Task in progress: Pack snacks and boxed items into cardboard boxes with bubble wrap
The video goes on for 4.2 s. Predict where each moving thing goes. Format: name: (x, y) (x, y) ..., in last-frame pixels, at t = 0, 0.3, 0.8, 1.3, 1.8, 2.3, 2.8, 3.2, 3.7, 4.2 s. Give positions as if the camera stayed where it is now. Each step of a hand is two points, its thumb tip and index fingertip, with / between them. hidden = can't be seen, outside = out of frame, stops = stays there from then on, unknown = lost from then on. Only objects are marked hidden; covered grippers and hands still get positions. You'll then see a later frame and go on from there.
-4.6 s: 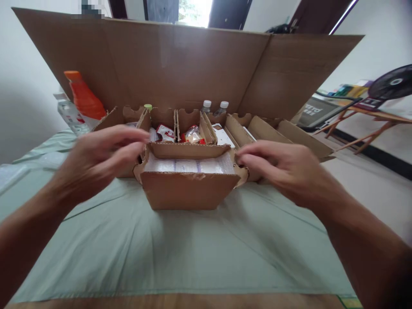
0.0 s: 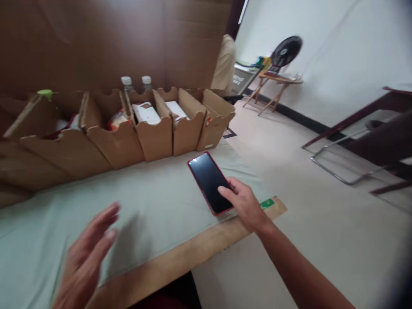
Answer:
smartphone in a red case: (210, 183) (138, 198) (130, 202) (133, 201) (132, 202) (140, 205) (230, 171) (229, 156) (230, 156) (227, 157)
left hand: (122, 221)/(123, 205) (117, 191)/(133, 178) (119, 192)/(131, 185) (122, 191)/(131, 185) (122, 191)/(131, 185) (127, 193)/(138, 188) (130, 195)/(148, 191) (130, 195)/(146, 191) (136, 194)/(148, 192) (139, 201)/(147, 196)
right hand: (217, 185)/(213, 184) (147, 205)/(150, 188) (145, 206)/(148, 187) (157, 199)/(154, 190) (156, 201)/(155, 197) (161, 222)/(158, 217) (240, 187)/(242, 184) (238, 163)/(239, 164) (229, 168)/(239, 158) (223, 169)/(227, 161)

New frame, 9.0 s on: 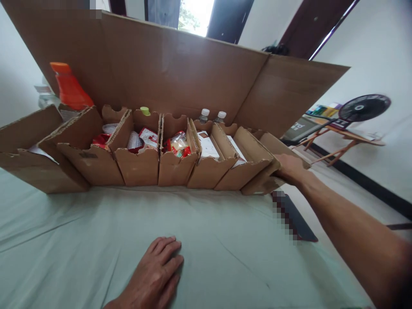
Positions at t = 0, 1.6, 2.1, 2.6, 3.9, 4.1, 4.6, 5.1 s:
bubble wrap sheet: hidden outside (175, 266) (159, 256) stops
bubble wrap sheet: hidden hidden hidden hidden (152, 263) (159, 278) outside outside
left hand: (171, 270)/(185, 262) (150, 288)/(165, 258) (144, 237)/(145, 213) (144, 235)/(150, 221) (146, 302)/(159, 249) (134, 306)/(151, 260) (155, 301)/(156, 282) (125, 268)/(119, 268)
right hand: (263, 154)/(269, 156) (190, 271)/(191, 234) (269, 162)/(261, 157) (233, 166)/(233, 161) (150, 278)/(156, 261) (160, 284)/(173, 274) outside/(172, 253) outside/(176, 306)

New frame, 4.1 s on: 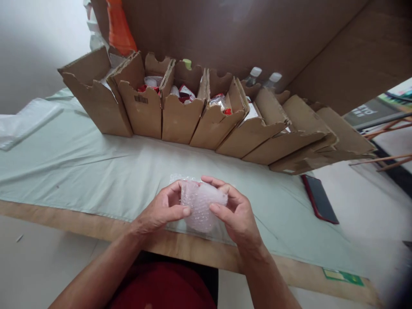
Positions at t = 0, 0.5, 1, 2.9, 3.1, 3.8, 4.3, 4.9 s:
bubble wrap sheet: (202, 204) (208, 237) (209, 229) (191, 195) stops
bubble wrap sheet: hidden hidden hidden hidden (287, 107) (187, 201) (199, 220) (197, 181)
left hand: (193, 209)/(198, 191) (202, 214)/(198, 207) (180, 189)/(173, 190) (222, 227)/(223, 207) (218, 217)/(224, 199) (199, 205)/(193, 195) (180, 211)/(173, 166) (155, 167)/(159, 163)
right hand: (210, 203)/(215, 203) (234, 249)/(213, 191) (255, 264)/(213, 225) (251, 125)/(252, 129) (323, 99)/(309, 101) (205, 222)/(196, 209) (233, 221)/(222, 218) (249, 176)/(247, 182)

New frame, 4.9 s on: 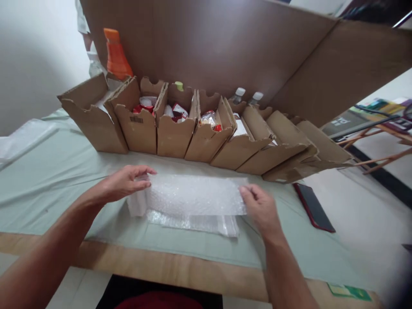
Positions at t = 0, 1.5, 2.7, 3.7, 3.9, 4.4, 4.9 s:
bubble wrap sheet: hidden (189, 208) (187, 227) (198, 215) stops
bubble wrap sheet: hidden hidden hidden (192, 119) (182, 82) (171, 202) (198, 227)
left hand: (149, 185)/(153, 179) (191, 210)/(188, 188) (163, 233)/(179, 219) (199, 240)/(200, 213) (196, 237)/(199, 211) (166, 200)/(180, 195) (175, 229)/(177, 200)
right hand: (241, 189)/(240, 194) (205, 205)/(197, 200) (218, 219)/(218, 214) (163, 108)/(167, 105) (180, 72)/(185, 76) (191, 244)/(174, 246) (212, 217)/(208, 210)

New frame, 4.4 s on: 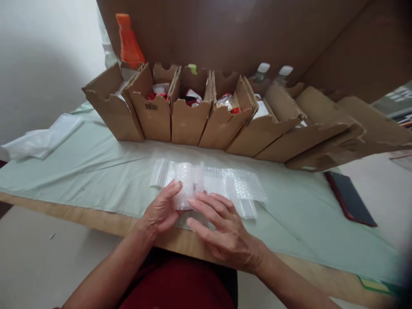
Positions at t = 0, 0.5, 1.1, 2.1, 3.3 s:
bubble wrap sheet: (188, 185) (214, 208) (232, 177) (212, 181) (212, 181)
bubble wrap sheet: (161, 88) (161, 88) (161, 88) (161, 88) (169, 77)
left hand: (183, 180)/(196, 179) (193, 208)/(193, 184) (176, 190)/(175, 190) (189, 190)/(196, 183) (169, 77)/(169, 78)
right hand: (207, 222)/(192, 222) (230, 199)/(224, 193) (280, 147)/(276, 145) (259, 205)/(259, 203) (212, 187)/(208, 175)

